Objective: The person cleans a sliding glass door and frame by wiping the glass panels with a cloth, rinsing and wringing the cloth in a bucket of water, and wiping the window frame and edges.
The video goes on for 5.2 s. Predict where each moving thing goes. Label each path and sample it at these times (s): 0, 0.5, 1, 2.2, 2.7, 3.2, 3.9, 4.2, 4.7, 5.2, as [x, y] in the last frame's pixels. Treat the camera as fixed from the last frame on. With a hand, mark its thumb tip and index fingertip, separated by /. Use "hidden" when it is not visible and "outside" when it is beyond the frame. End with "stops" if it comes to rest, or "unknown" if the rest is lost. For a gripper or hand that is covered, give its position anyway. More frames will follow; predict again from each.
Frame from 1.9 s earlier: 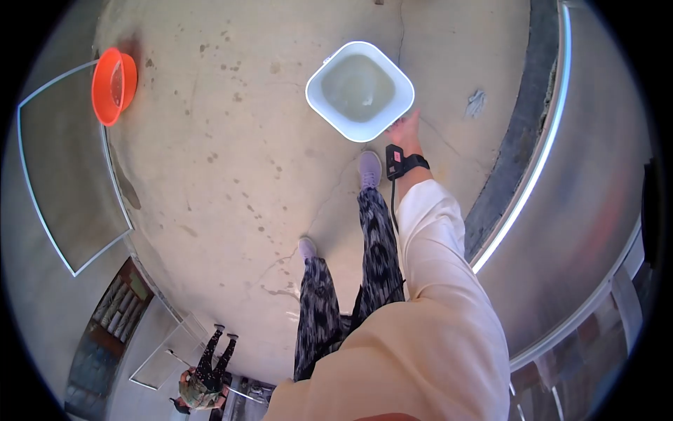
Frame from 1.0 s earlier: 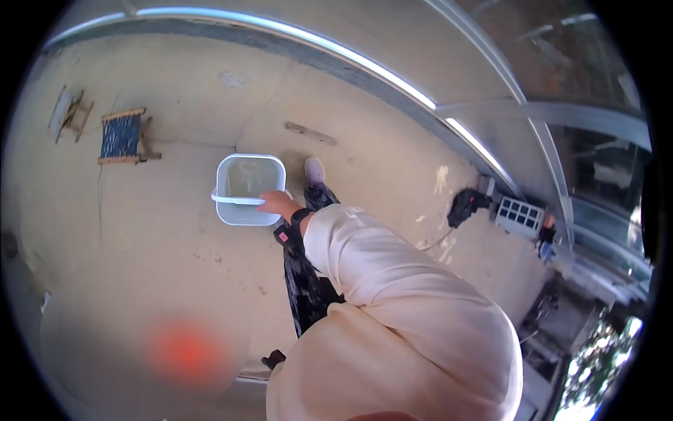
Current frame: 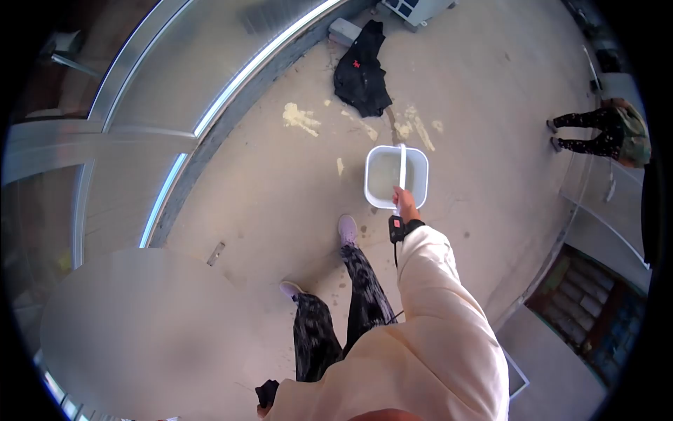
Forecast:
white and blue plastic bucket: [396, 177] [427, 171] [462, 131] hidden hidden hidden hidden hidden hidden hidden
dark gray cleaning cloth: [267, 393] [232, 368] [315, 95] hidden hidden hidden hidden hidden hidden hidden
left hand: [269, 390]/[263, 394] [227, 373]/[216, 377] [304, 106]/[291, 120] unknown
right hand: [395, 185]/[394, 190] [425, 178]/[424, 181] [385, 98]/[378, 101] unknown

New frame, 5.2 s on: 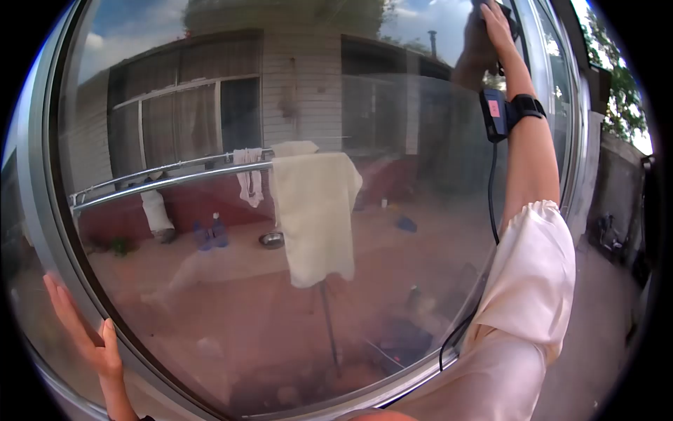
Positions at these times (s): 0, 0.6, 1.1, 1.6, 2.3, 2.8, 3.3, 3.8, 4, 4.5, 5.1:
dark gray cleaning cloth: [498, 21] outside [89, 12] outside [498, 67] [101, 219] [502, 110] [480, 183] [155, 73] [144, 292] [502, 149]
left hand: [98, 320]/[57, 283] [105, 330]/[61, 290] [105, 330]/[63, 292] [101, 324]/[60, 286] [99, 329]/[60, 294] [100, 328]/[59, 299] [97, 320]/[57, 285] [102, 327]/[60, 292] [103, 326]/[61, 291] [102, 318]/[58, 290] [99, 313]/[63, 286]
right hand: [490, 13]/[495, 4] outside unknown

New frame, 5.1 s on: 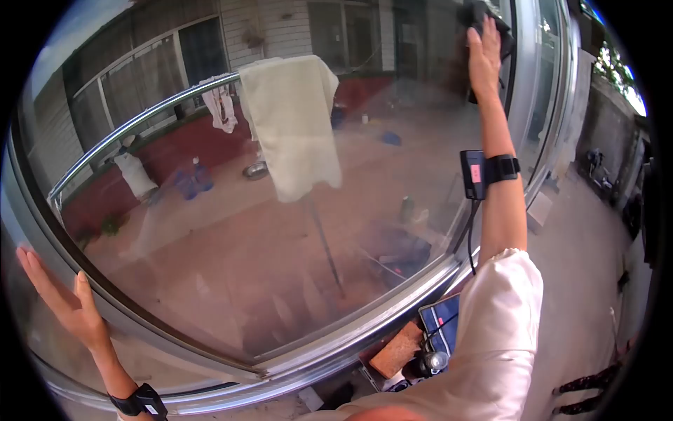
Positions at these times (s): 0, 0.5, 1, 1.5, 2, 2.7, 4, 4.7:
dark gray cleaning cloth: [488, 32] [427, 103] [236, 303] [502, 129] [468, 222] [472, 223] [277, 375] [320, 364]
left hand: [69, 272]/[28, 252] [70, 271]/[30, 254] [67, 267]/[33, 250] [57, 271]/[46, 256] [61, 266]/[43, 253] [83, 262]/[32, 254] [83, 270]/[30, 251] [304, 362]/[302, 355]
right hand: [472, 32]/[487, 18] [378, 116]/[410, 82] [238, 322]/[216, 313] [488, 107]/[499, 89] [462, 223]/[472, 218] [462, 227]/[473, 220] [280, 371]/[283, 357] [337, 363]/[337, 349]

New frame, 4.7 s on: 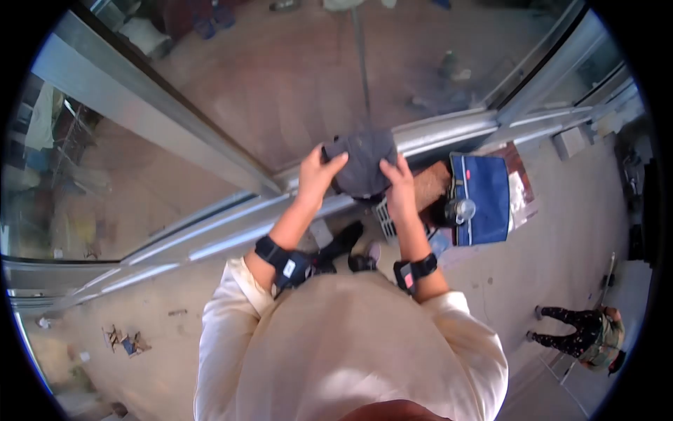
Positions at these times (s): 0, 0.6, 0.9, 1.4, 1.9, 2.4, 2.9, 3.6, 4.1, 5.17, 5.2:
dark gray cleaning cloth: [362, 162] [534, 46] outside hidden [226, 133] hidden [350, 25] [508, 11] [350, 25] [546, 28] [557, 32]
left hand: [345, 156]/[340, 150] [132, 138]/[97, 104] unknown
right hand: [382, 162]/[382, 148] [537, 45]/[546, 50] outside unknown

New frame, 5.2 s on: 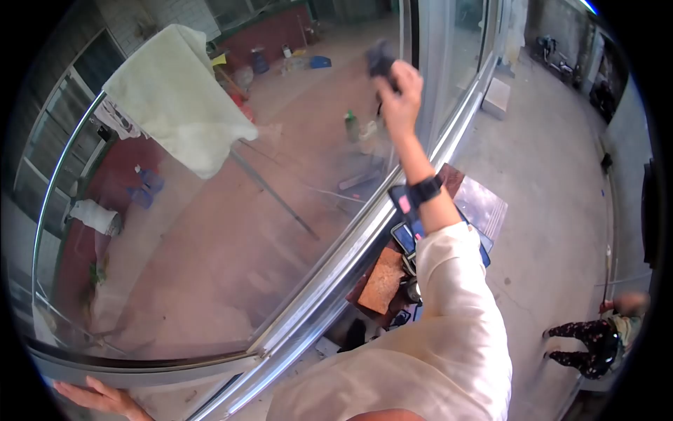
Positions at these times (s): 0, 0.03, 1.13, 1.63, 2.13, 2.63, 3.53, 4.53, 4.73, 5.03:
dark gray cleaning cloth: [382, 60] [398, 48] [314, 215] [410, 136] [368, 178] [308, 260] [286, 298] [315, 268] [244, 347] [248, 285]
left hand: [80, 376]/[59, 379] [80, 375]/[59, 378] [88, 373]/[66, 381] [88, 372]/[62, 380] [82, 373]/[61, 376] [86, 377]/[65, 380] [88, 373]/[62, 376] [104, 384]/[72, 388] [100, 382]/[70, 386] [94, 374]/[69, 376]
right hand: [379, 85]/[390, 72] [389, 65]/[403, 55] [315, 230]/[319, 219] [405, 131]/[413, 132] [360, 192]/[369, 185] [310, 265]/[313, 254] [289, 303]/[290, 295] [303, 269]/[315, 264] [247, 351]/[243, 340] [241, 289]/[249, 288]

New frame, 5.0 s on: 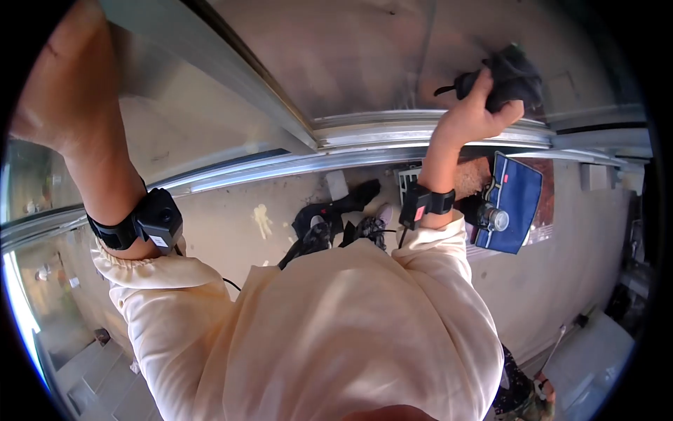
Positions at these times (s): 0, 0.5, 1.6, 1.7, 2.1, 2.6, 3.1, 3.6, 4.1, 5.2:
dark gray cleaning cloth: [505, 82] [358, 122] [307, 122] [305, 121] [369, 163] [450, 180] [389, 264] [323, 316] [303, 319] [315, 309]
right hand: [487, 74]/[496, 83] [358, 124]/[365, 103] [322, 143]/[311, 123] [320, 137]/[308, 119] [380, 173]/[379, 153] [460, 180]/[447, 166] [393, 269]/[392, 259] [323, 323]/[322, 319] [302, 326]/[301, 325] [309, 312]/[312, 314]

